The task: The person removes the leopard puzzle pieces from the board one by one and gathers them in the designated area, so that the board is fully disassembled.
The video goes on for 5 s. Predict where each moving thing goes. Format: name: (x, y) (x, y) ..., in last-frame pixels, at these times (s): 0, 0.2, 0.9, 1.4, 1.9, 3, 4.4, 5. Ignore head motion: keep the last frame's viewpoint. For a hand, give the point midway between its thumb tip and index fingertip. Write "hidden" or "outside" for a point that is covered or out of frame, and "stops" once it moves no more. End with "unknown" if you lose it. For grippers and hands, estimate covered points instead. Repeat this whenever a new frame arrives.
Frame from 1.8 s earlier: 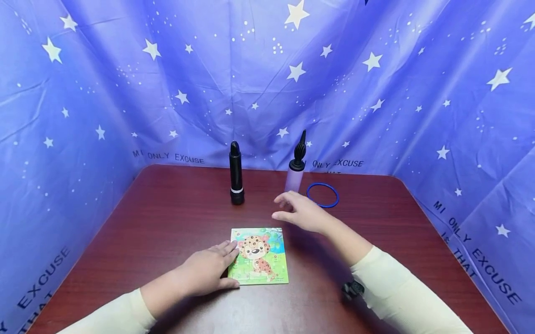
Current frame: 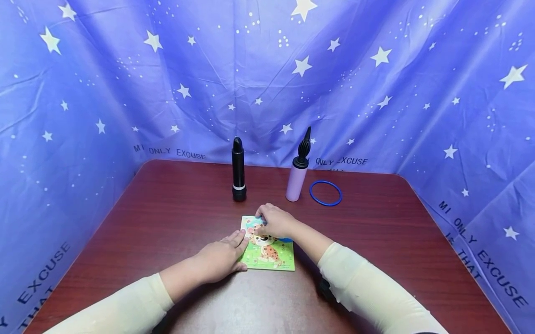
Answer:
puzzle piece with leopard ear: (251, 225) (251, 225) (251, 225) (251, 221) (251, 221) (266, 217) (303, 227) (302, 231)
right hand: (260, 228) (259, 228) (257, 228) (257, 227) (258, 226) (267, 214) (307, 223) (267, 220)

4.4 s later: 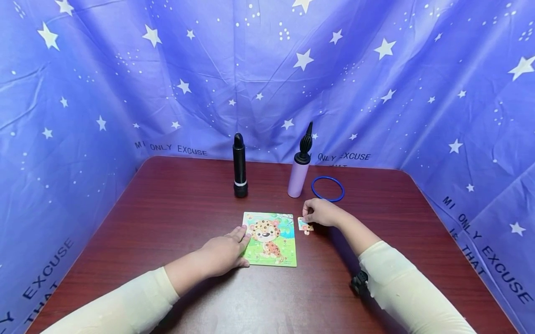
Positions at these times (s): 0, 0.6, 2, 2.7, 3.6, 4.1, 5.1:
right hand: (309, 219) (269, 217) (270, 223) (265, 226) (271, 219) stops

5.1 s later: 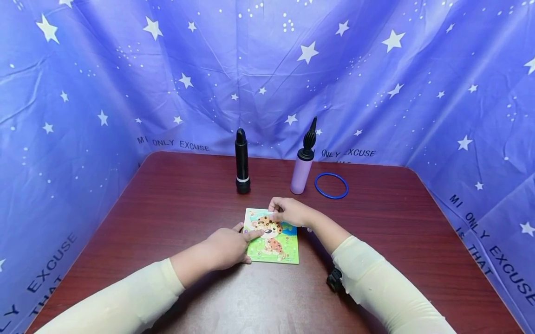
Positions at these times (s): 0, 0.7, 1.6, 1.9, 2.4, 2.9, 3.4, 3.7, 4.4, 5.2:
puzzle piece with spotted forehead: (270, 217) (276, 213) (326, 218) stops
blue-green corner puzzle piece: hidden (288, 219) (288, 219) (288, 219) (288, 219) (288, 219) (288, 219) (288, 219) (288, 218) (321, 212)
right hand: (274, 217) (280, 209) (331, 215) (334, 219) (333, 219) (330, 214) (288, 218) (283, 229) (286, 220) (319, 203)

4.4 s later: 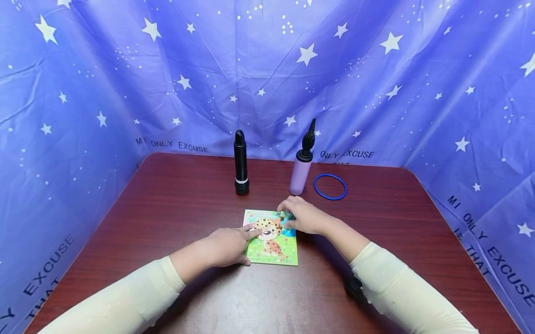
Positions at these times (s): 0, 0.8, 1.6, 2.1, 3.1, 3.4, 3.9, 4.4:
blue-green corner puzzle piece: (287, 219) (320, 213) (351, 226) (349, 226) stops
left hand: (260, 250) (255, 249) (254, 241) (254, 241) (254, 240) (253, 240) (253, 239) (250, 237)
right hand: (285, 221) (317, 204) (350, 222) (349, 220) (294, 210) (266, 227) (263, 234) (264, 236)

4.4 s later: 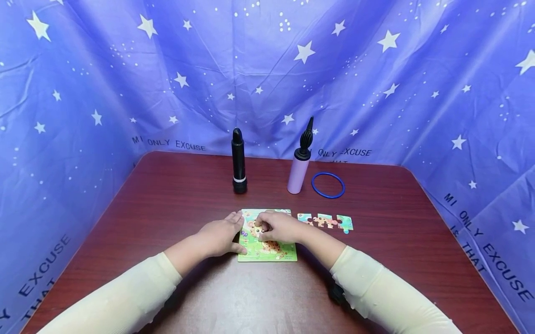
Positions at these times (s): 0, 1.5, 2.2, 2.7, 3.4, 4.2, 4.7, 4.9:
green puzzle piece with leopard cheek: (251, 232) (290, 218) (306, 236) (308, 236) hidden hidden hidden hidden
right hand: (262, 234) (298, 214) (315, 234) (316, 234) (275, 230) (270, 233) stops

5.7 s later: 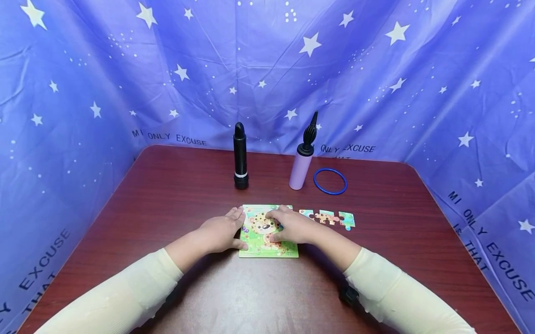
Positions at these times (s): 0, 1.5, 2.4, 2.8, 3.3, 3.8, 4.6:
puzzle piece with leopard nose: (267, 228) (273, 222) (324, 235) (331, 237) stops
right hand: (270, 229) (279, 214) (330, 223) (335, 228) (334, 229) (320, 212) (280, 234)

